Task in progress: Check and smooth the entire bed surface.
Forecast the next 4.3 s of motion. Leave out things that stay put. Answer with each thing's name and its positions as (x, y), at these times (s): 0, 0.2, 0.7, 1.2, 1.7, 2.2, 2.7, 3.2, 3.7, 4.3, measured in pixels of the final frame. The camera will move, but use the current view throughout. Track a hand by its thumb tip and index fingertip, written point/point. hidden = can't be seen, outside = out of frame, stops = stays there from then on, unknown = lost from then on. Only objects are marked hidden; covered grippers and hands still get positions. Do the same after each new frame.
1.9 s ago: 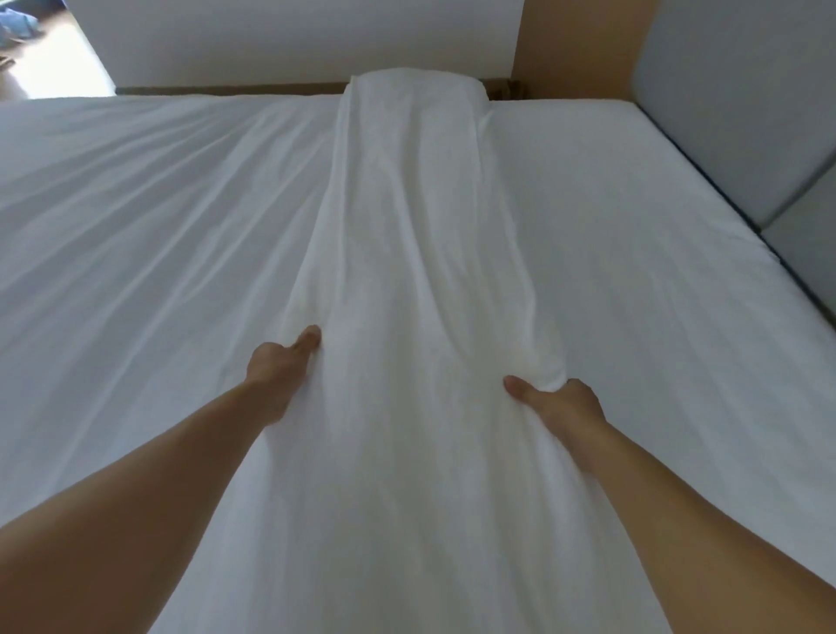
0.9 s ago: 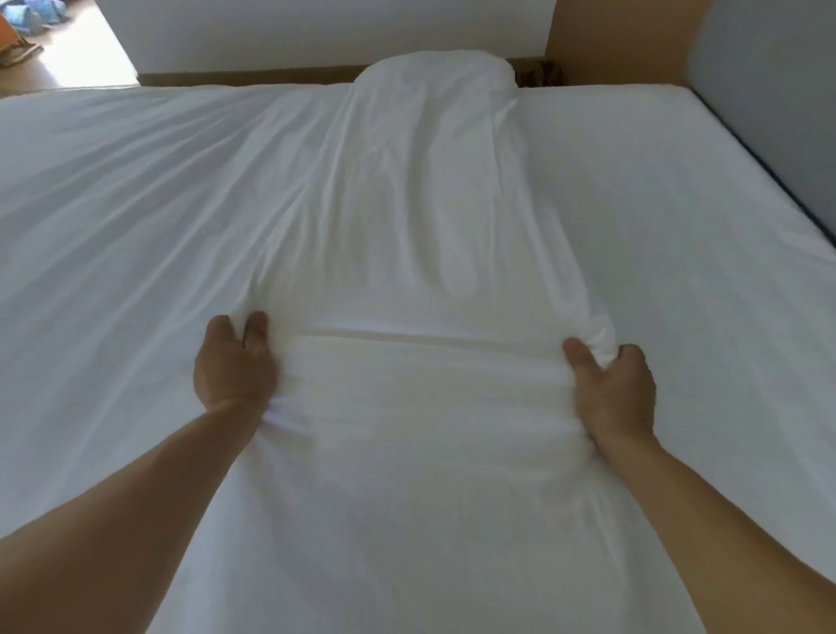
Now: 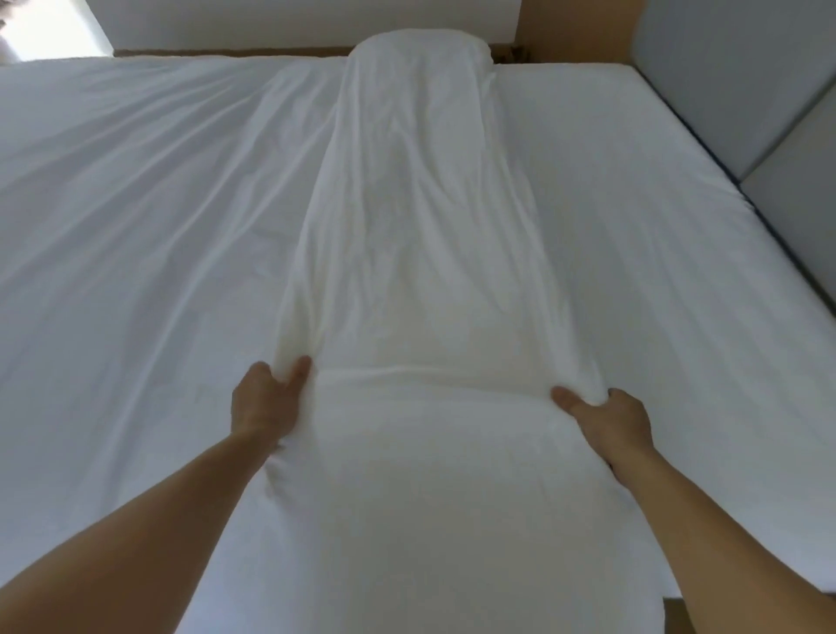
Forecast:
white duvet: (333, 320) (328, 334) (326, 360) (311, 363) (311, 363) (311, 363) (180, 358) (60, 365) (23, 336) outside
left hand: (304, 355)/(279, 385) (308, 415)/(282, 437) outside (448, 552)/(416, 455) outside/(396, 626) (269, 592)/(249, 512) outside outside outside outside
right hand: (552, 388)/(580, 406) (569, 447)/(597, 453) outside/(612, 628) (499, 526)/(518, 452) outside (338, 559)/(363, 472) (44, 574)/(89, 481) outside outside outside

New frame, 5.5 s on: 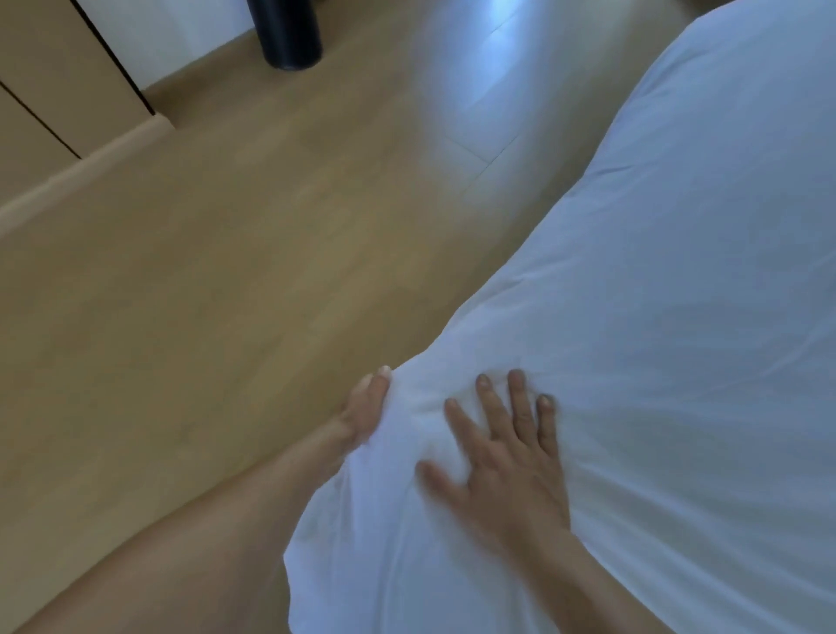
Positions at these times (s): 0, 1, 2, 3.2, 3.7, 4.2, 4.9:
white duvet: (653, 379) (690, 368) (763, 300) (812, 143) outside (834, 108) (826, 38)
left hand: (391, 360)/(401, 398) (455, 352)/(448, 370) (535, 222)/(518, 248) (628, 114)/(610, 153) (681, 70)/(669, 107) (603, 102)/(599, 116) (664, 50)/(666, 51)
right hand: (422, 463)/(449, 411) (501, 381)/(559, 339) (623, 239)/(675, 223) (686, 147)/(733, 138) (727, 83)/(781, 72) (749, 53)/(797, 39) (759, 23)/(808, 18)

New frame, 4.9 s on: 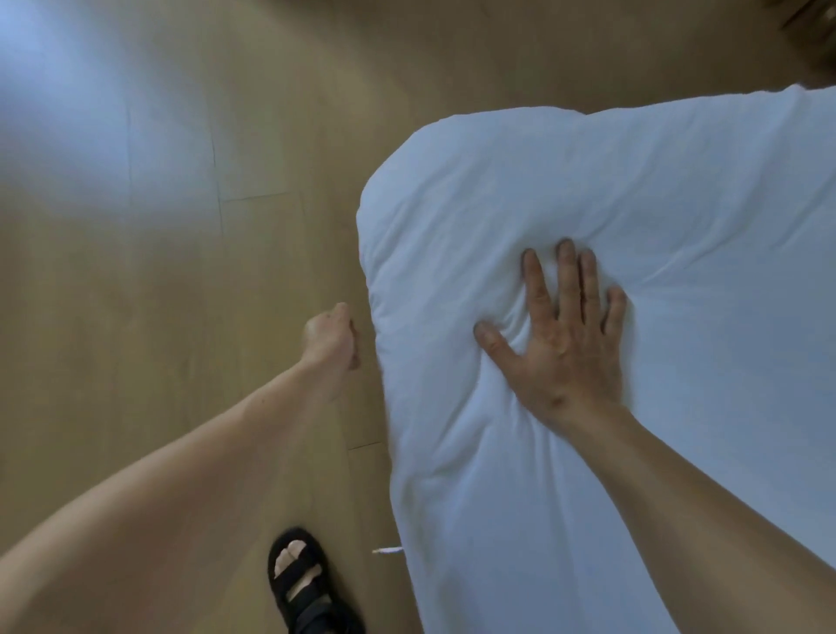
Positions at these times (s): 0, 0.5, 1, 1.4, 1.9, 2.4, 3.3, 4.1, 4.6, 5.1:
white duvet: (620, 353) (608, 342) (587, 353) (564, 352) (518, 348) (536, 349) (528, 354) (552, 266) (559, 231) (635, 192)
left hand: (347, 307)/(356, 327) (397, 327)/(417, 320) (359, 292)/(367, 293) (337, 288)/(315, 299) (249, 255)/(263, 281) (217, 277)/(237, 302) (291, 368)/(309, 377) (349, 218)/(370, 246) (301, 242)/(306, 251) (466, 118)/(462, 146)
right hand: (486, 323)/(536, 253) (480, 321)/(531, 253) (488, 311)/(533, 249) (506, 307)/(545, 248) (547, 293)/(592, 244) (576, 300)/(619, 260) (495, 310)/(529, 252) (473, 193)/(511, 147) (455, 192)/(487, 159) (516, 152)/(552, 134)

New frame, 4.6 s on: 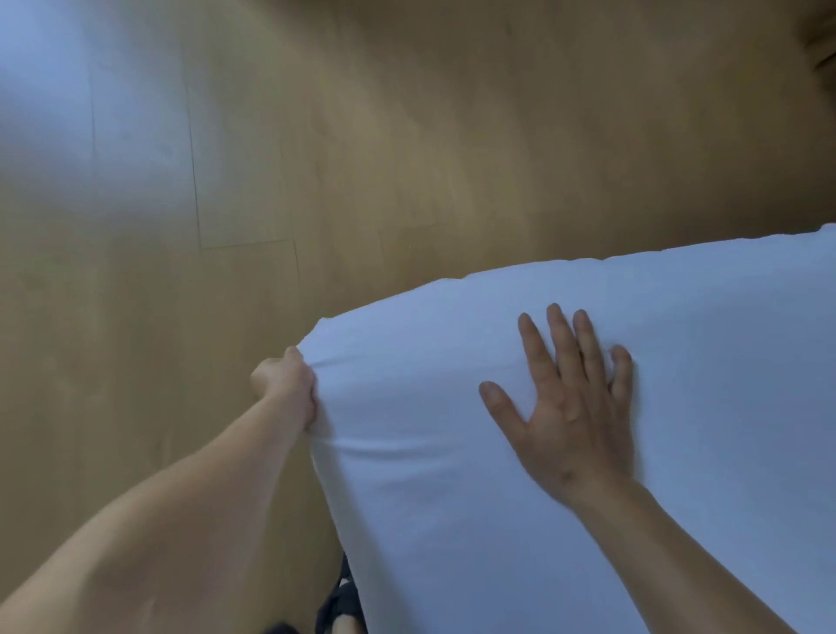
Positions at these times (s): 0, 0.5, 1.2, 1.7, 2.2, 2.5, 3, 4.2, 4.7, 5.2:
white duvet: (614, 438) (728, 413) (816, 421) (820, 413) (797, 463) outside outside outside outside outside
left hand: (297, 354)/(302, 365) (504, 250)/(494, 269) (561, 264)/(544, 274) (562, 251)/(548, 261) (538, 261)/(515, 272) (688, 256)/(670, 280) (694, 222)/(664, 235) (793, 215)/(768, 227) outside outside
right hand: (493, 381)/(530, 321) (570, 335)/(609, 298) (613, 331)/(667, 310) (650, 312)/(721, 302) (726, 314)/(797, 327) (721, 310)/(789, 324) outside outside outside outside

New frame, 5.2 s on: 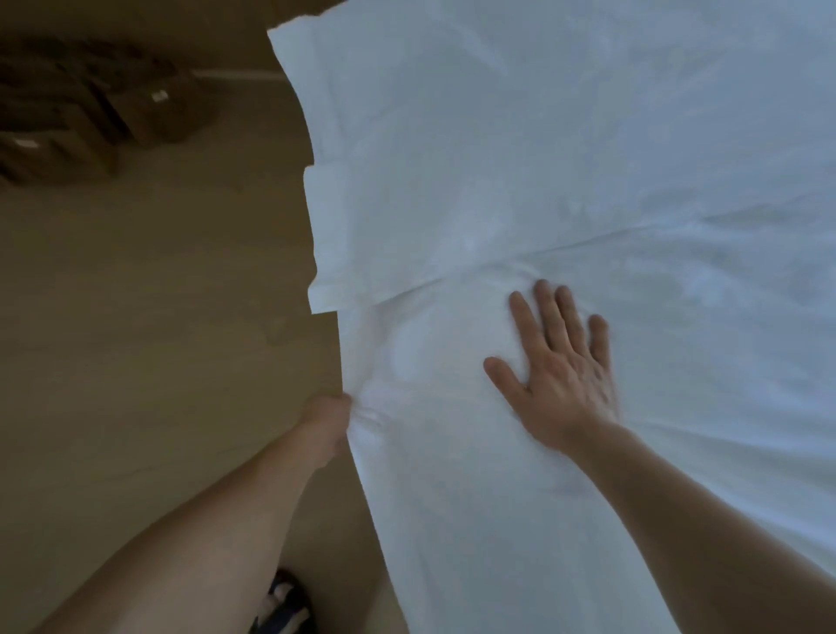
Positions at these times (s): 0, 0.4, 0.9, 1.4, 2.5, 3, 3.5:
white duvet: (601, 288) (611, 203) (647, 132) (644, 80) (595, 149) (579, 119) (601, 152)
left hand: (344, 404)/(355, 415) (282, 190)/(297, 213) (311, 32)/(312, 62) (309, 18)/(311, 26) (328, 36)/(351, 49) (248, 26)/(260, 45) (295, 44)/(330, 32)
right hand: (495, 355)/(523, 289) (480, 290)/(514, 267) (513, 192)/(524, 225) (399, 142)/(400, 241) (329, 250)/(334, 283) (301, 261)/(300, 279) (327, 274)/(341, 305)

